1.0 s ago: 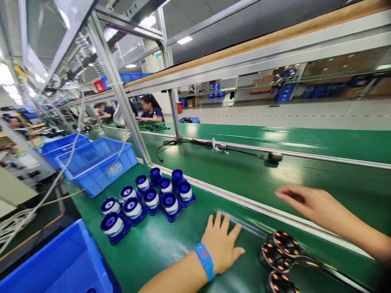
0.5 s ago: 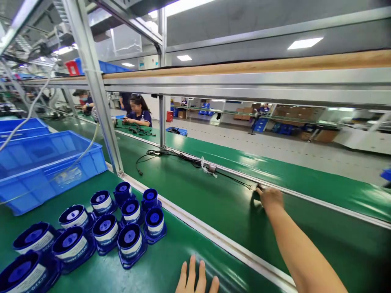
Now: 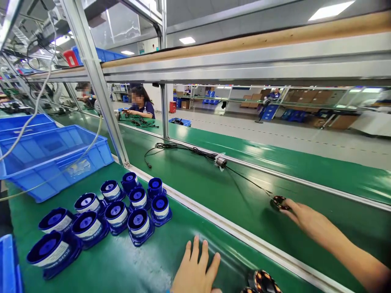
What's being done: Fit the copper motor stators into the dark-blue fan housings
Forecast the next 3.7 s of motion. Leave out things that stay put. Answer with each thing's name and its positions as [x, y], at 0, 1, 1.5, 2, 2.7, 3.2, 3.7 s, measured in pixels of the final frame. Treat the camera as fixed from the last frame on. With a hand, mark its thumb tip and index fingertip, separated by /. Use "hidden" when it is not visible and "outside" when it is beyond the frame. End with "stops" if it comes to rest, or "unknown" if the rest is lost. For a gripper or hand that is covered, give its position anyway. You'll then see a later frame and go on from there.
copper stator with black cable: [279, 203] [333, 279] [337, 280] outside [216, 288] [180, 288] [171, 284]
copper stator with black cable: [221, 162] [260, 179] [246, 199] [209, 269] [195, 261] [162, 264] [159, 253]
clear plastic strip: [220, 156] [270, 186] [312, 211] [217, 245] [324, 223] hidden hidden
left hand: [222, 292]/[220, 254] [255, 181]/[248, 175] [227, 203]/[235, 188] [205, 292]/[214, 253] outside/[217, 281] outside/[178, 285] outside/[171, 290]
right hand: [284, 209]/[282, 208] [317, 286]/[310, 280] [316, 275]/[310, 271] [217, 248]/[213, 242] [319, 214]/[330, 200] [222, 188]/[218, 182] [276, 189]/[281, 189]

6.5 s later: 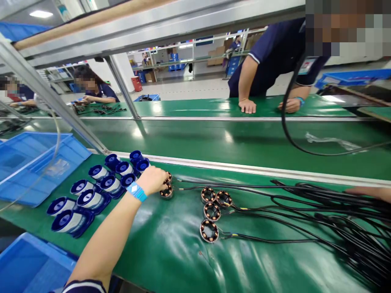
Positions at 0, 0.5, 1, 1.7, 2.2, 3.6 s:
copper stator with black cable: [167, 190] [215, 176] [214, 181] stops
copper stator with black cable: [167, 178] [223, 168] stops
left hand: [166, 184]/[164, 183] [217, 174]/[218, 172] [218, 175]/[219, 168] [212, 192]/[207, 189] [211, 198]/[206, 190] [210, 197]/[210, 186]

